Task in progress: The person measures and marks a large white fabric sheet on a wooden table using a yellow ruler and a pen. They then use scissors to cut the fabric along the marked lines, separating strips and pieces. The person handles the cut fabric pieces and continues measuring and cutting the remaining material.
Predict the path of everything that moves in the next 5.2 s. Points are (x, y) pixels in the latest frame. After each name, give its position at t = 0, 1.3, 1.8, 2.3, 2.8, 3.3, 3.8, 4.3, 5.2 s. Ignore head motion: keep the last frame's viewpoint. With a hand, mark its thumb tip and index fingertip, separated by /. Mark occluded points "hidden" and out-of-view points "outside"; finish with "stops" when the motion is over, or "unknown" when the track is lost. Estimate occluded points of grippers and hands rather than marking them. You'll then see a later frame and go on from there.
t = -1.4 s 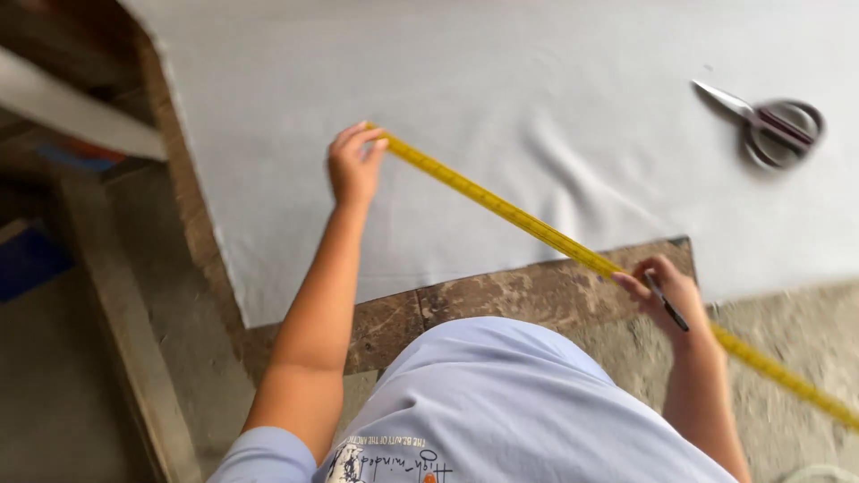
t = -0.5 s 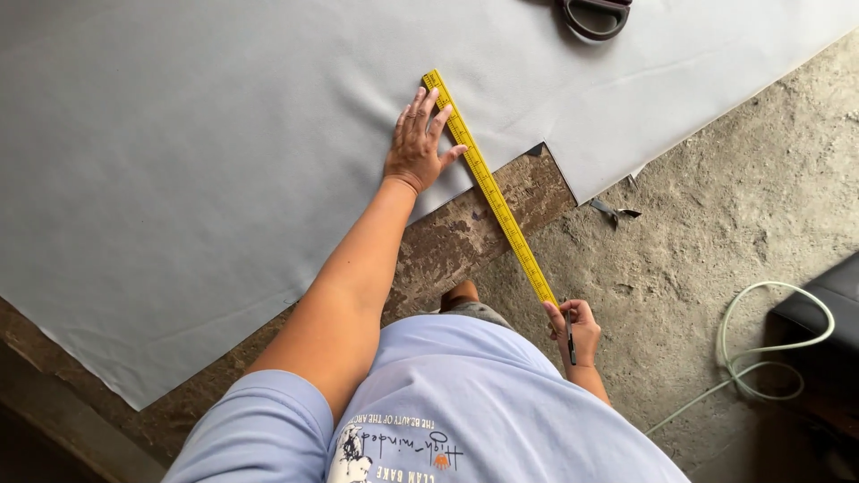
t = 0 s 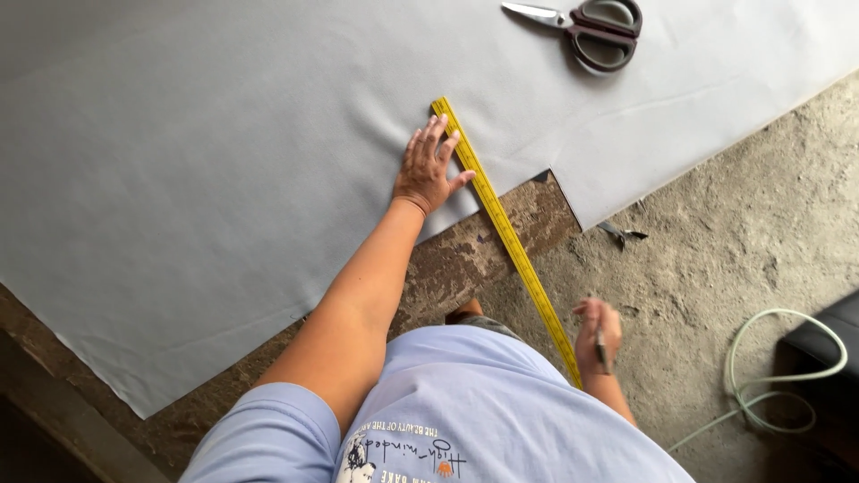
long yellow ruler: (517, 252) (469, 183) (464, 168) (469, 175) (454, 157) (451, 147) (454, 145) (461, 156) (528, 144)
black pen: (600, 345) (549, 334) (542, 310) (604, 284) (465, 11) outside outside (545, 292) (613, 290)
left hand: (478, 175)/(456, 133) (408, 58)/(375, 12) (451, 140)/(418, 81) (451, 141)/(419, 82) (447, 139)/(416, 82) (446, 135)/(418, 81) (448, 134)/(419, 78) (454, 141)/(424, 84) (520, 130)/(490, 59)
right hand: (584, 297)/(579, 301) (532, 307)/(537, 310) (524, 288)/(531, 294) (587, 241)/(576, 241) (426, 11)/(426, 15) outside/(409, 1) outside (521, 282)/(537, 267) (589, 282)/(600, 273)

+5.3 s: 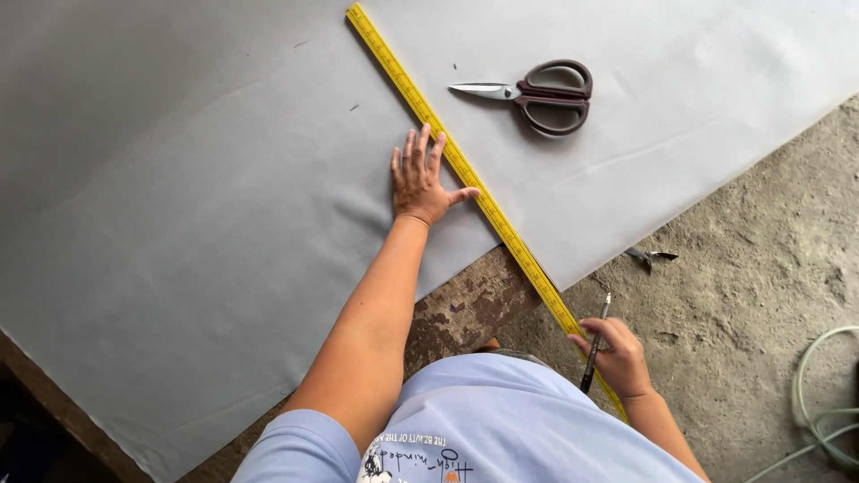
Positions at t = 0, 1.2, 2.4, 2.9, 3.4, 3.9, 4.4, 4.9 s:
long yellow ruler: (489, 211) (466, 181) (489, 235) (167, 428) outside outside outside (288, 480)
black pen: (595, 345) (496, 38) (610, 379) (431, 443) outside (280, 482) (206, 430) (159, 388)
scissors with dark maroon handles: (529, 95) (558, 62) (563, 76) (563, 76) (563, 76) hidden hidden hidden
left hand: (479, 195)/(441, 133) (477, 188)/(435, 131) (465, 203)/(423, 155) (142, 481)/(168, 442) outside outside outside outside
right hand: (571, 334)/(581, 323) (473, 17)/(469, 15) (592, 345)/(591, 353) (412, 440)/(409, 431) outside/(357, 479) (252, 475)/(244, 469) (179, 433)/(169, 433) (146, 406)/(137, 408)

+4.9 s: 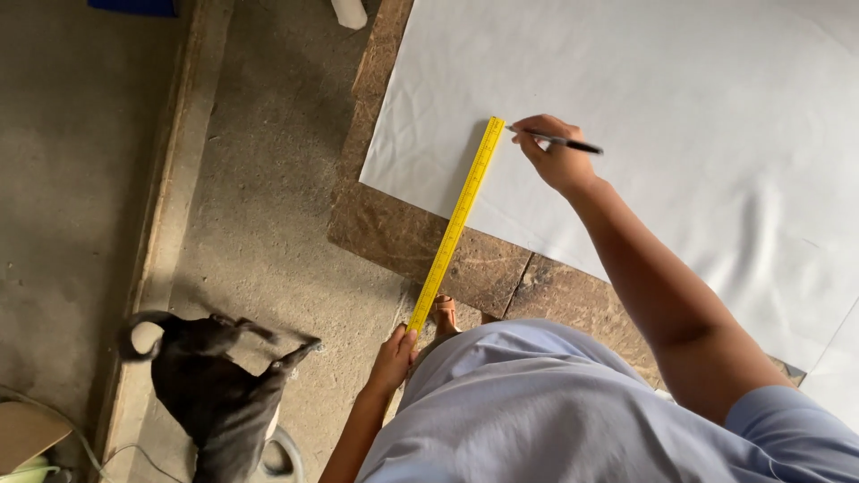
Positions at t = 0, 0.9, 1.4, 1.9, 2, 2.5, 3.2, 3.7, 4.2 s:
long yellow ruler: (432, 284) (447, 229) (468, 169) (466, 181) (466, 181) (469, 178) (481, 147) (485, 141) (488, 132)
black pen: (554, 140) (491, 160) (531, 59) (527, 80) (528, 78) (527, 78) (589, 4) outside outside
left hand: (414, 331)/(418, 341) (419, 299)/(421, 307) (415, 284)/(424, 297) (396, 253)/(388, 260) (422, 230)/(415, 226) (486, 163)/(494, 132) stops
right hand: (518, 135)/(514, 128) (470, 161)/(486, 122) (505, 68)/(522, 31) (501, 84)/(517, 57) (500, 83)/(519, 56) (498, 83)/(517, 57) (550, 2)/(542, 22) outside/(557, 23) outside

